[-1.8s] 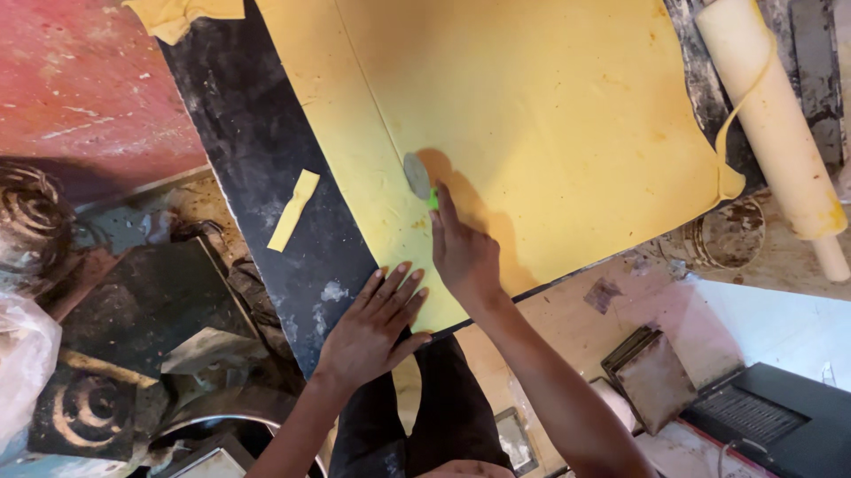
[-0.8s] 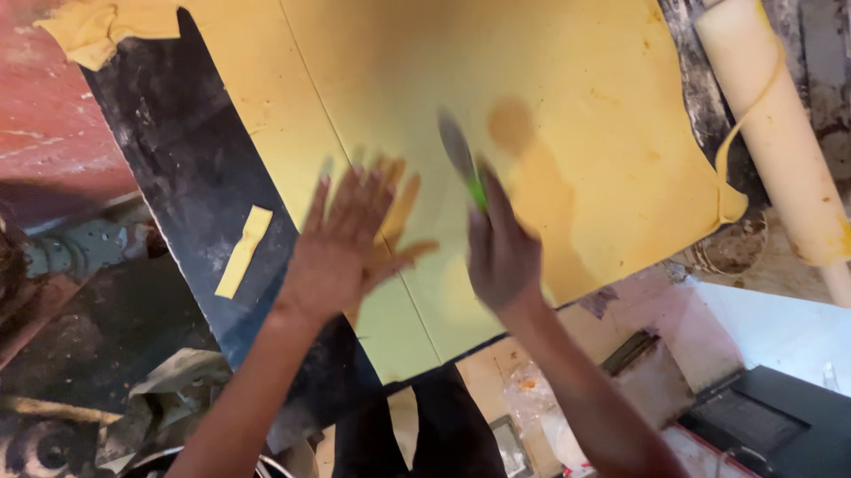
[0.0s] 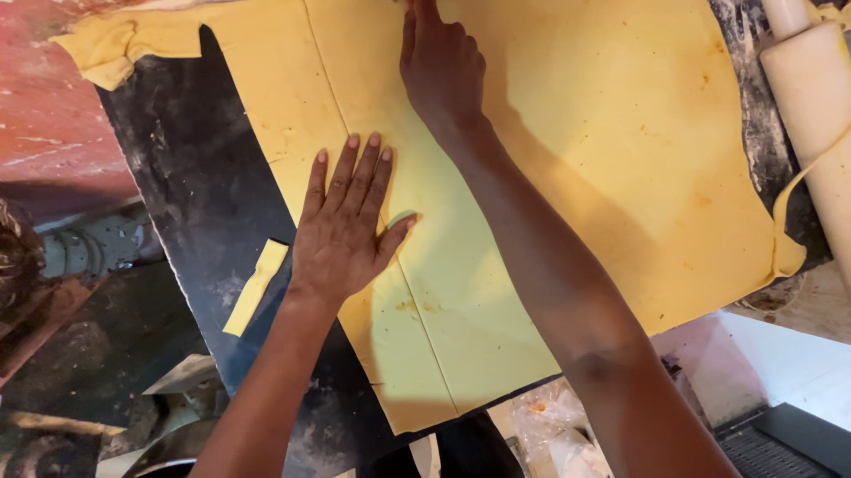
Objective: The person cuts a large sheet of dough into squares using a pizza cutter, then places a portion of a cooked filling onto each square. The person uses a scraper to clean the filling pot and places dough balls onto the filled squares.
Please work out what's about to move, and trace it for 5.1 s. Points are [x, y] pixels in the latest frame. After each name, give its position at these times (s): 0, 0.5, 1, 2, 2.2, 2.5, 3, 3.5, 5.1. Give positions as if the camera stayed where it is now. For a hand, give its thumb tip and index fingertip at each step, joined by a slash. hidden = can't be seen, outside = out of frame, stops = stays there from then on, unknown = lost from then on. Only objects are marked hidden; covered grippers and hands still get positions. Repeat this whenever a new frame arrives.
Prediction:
pizza cutter with green handle: [458, 153] [431, 101] [478, 240] [494, 19] [496, 24] [498, 31] [502, 43] [535, 162] hidden
left hand: [415, 217]/[384, 150] [412, 220]/[382, 155] [415, 223]/[388, 157] [467, 126]/[445, 64] [461, 114]/[435, 53] [463, 109]/[435, 46] [458, 120]/[433, 56] [479, 145]/[451, 81] [520, 97]/[491, 36]
right hand: [409, 11]/outside [437, 137]/[450, 101] [486, 273]/[498, 239] [506, 60]/[523, 14] outside outside [509, 77]/[520, 47] [541, 195]/[556, 161] [535, 1]/[533, 11]

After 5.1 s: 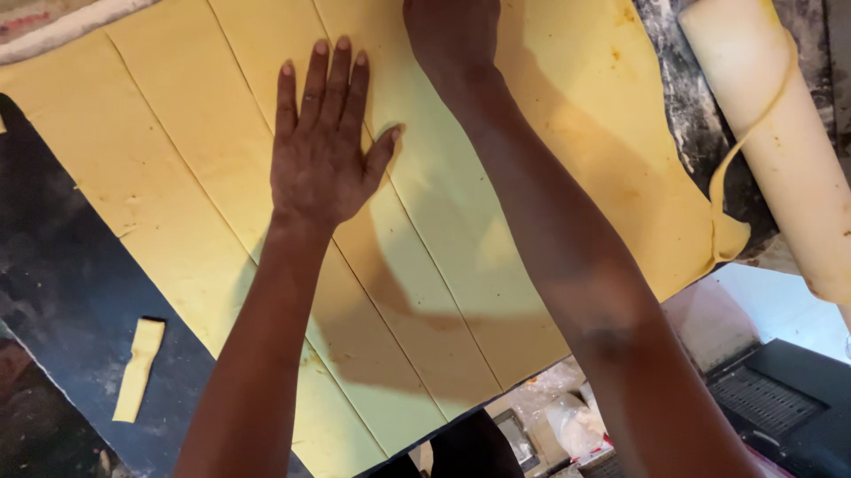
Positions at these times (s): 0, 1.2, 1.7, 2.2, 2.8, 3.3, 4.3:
pizza cutter with green handle: hidden [572, 331] [595, 355] outside outside [439, 430] [557, 352]
thin dough trimming: hidden hidden hidden hidden outside [397, 435] [505, 343]
left hand: [398, 124]/[356, 53] [492, 309]/[479, 243] [437, 394]/[401, 357] [350, 474]/outside outside [383, 466]/[376, 458] [510, 371]/[503, 375]
right hand: outside/[428, 1] [577, 364]/[591, 333] [604, 377]/[600, 357] outside/[332, 477] outside [460, 431]/[436, 414] [585, 350]/[565, 326]

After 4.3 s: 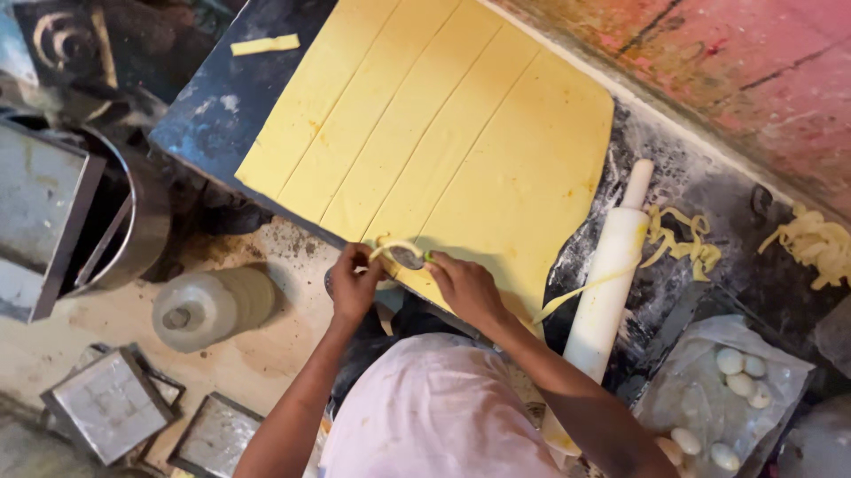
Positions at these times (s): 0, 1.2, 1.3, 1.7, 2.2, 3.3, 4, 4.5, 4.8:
pizza cutter with green handle: [418, 256] [736, 297] [789, 307] [736, 283] [749, 314] [455, 145] [282, 93] [306, 104] [345, 120]
thin dough trimming: [394, 246] [708, 261] [749, 278] [759, 255] [759, 255] hidden hidden hidden hidden
long dough trimming with wide end: [572, 295] hidden hidden [604, 289] [665, 337] [653, 221] hidden hidden hidden
left hand: [378, 258]/[372, 254] [650, 293]/[649, 269] [704, 307]/[714, 279] [565, 296]/[579, 275] [606, 393]/[590, 381] [321, 200]/[301, 160] [289, 196]/[253, 160] [228, 230]/[198, 221] [246, 259]/[217, 248]
right hand: [432, 266]/[436, 254] [730, 313]/[708, 310] [774, 321]/[751, 315] [732, 291]/[734, 295] [733, 321]/[724, 324] [463, 163]/[462, 138] [293, 100]/[283, 72] [319, 111]/[313, 88] [355, 129]/[352, 106]

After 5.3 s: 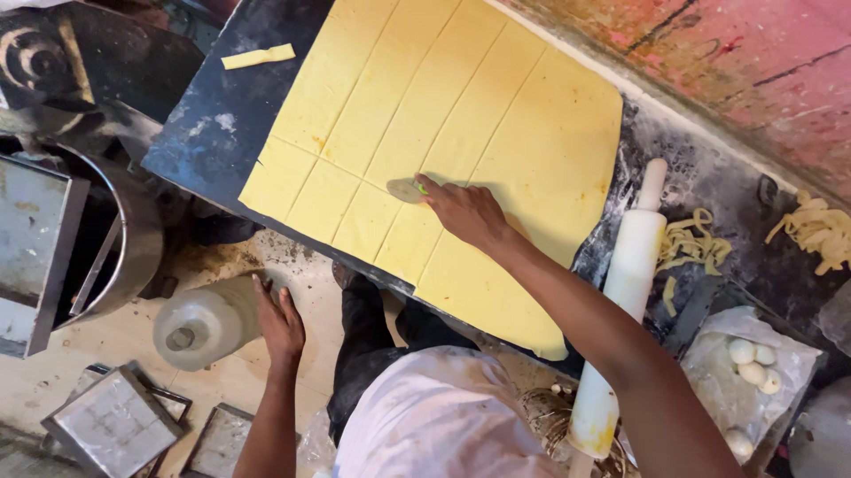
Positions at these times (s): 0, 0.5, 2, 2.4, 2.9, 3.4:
pizza cutter with green handle: [415, 190] [465, 194] [430, 118] [501, 155] hidden hidden
left hand: [283, 289]/[252, 274] [297, 200]/[260, 185] [298, 200]/[263, 186] [301, 194]/[265, 181] [312, 190]/[272, 179] [308, 189]/[267, 179]
right hand: [429, 202]/[423, 175] [473, 204]/[468, 176] [445, 128]/[439, 108] [510, 167]/[507, 144] unknown

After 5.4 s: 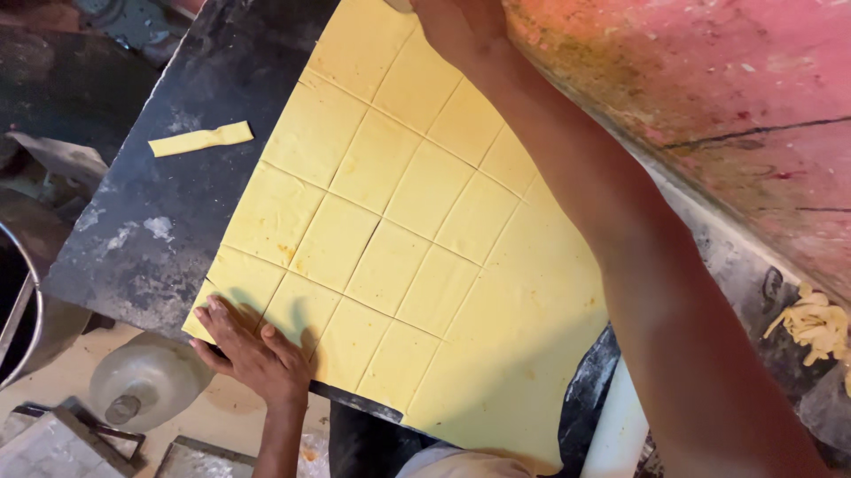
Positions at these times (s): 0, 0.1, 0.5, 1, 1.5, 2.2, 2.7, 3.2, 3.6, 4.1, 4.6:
pizza cutter with green handle: hidden [418, 7] [496, 63] [567, 125] [663, 185] [679, 220] stops
long dough offcut with bunched end: hidden hidden hidden outside outside outside outside outside outside [591, 359] hidden
left hand: [267, 324]/[214, 303] [266, 324]/[215, 303] [264, 327]/[211, 306] [258, 335]/[207, 312] [384, 241]/[381, 213] [549, 111]/[557, 85] outside outside outside [523, 352]/[567, 330] [217, 129]/[207, 128]

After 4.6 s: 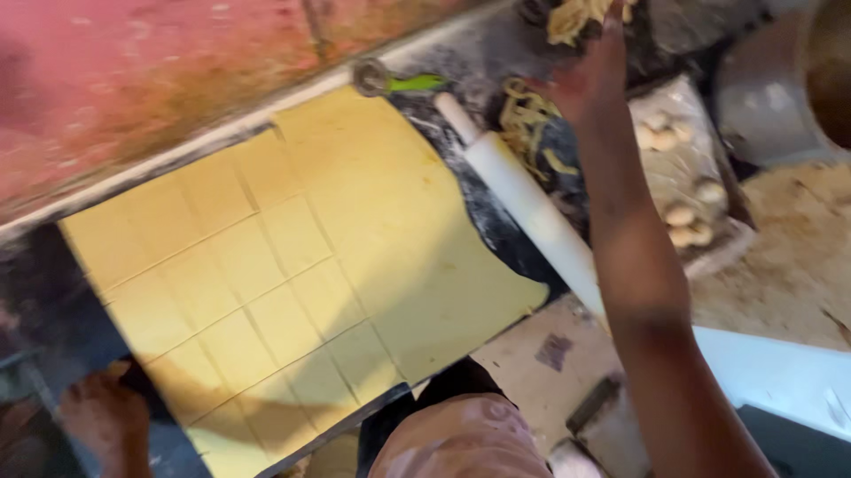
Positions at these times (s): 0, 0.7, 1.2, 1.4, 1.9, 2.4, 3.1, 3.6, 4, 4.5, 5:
white rolling pin: [543, 226] [543, 226] [543, 226] [543, 226] [543, 226] [522, 239] [538, 209] [558, 215] [538, 192] [593, 185] [620, 192]
plastic-lined tray of eggs: [681, 173] [681, 173] [681, 173] [681, 173] [681, 173] [681, 173] [681, 173] [653, 183] [603, 62] [637, 42] [637, 42]
metal pot of filling: [791, 86] [791, 86] [791, 86] [791, 86] [791, 86] [791, 86] [791, 86] [791, 86] [791, 86] [791, 86] [749, 129]
small bunch of dough scraps: [528, 122] [528, 122] [535, 122] [535, 68] [570, 12] stops
left hand: [108, 373]/[105, 378] [399, 128]/[387, 98] [405, 247]/[393, 216] [354, 326]/[336, 302] [396, 336]/[382, 311] [402, 328]/[390, 302] [415, 323]/[405, 291] [565, 304]/[523, 246] [585, 257]/[514, 214] [634, 244]/[564, 194] [643, 219]/[582, 168]
right hand: [618, 23]/[594, 34] [529, 274]/[527, 259] [511, 181]/[545, 126] [515, 104]/[538, 62] [520, 142]/[507, 129] [500, 255]/[509, 190] [569, 230]/[615, 210] [646, 252]/[638, 249] [604, 131]/[597, 133] [659, 149]/[666, 139] [772, 186]/[740, 193]

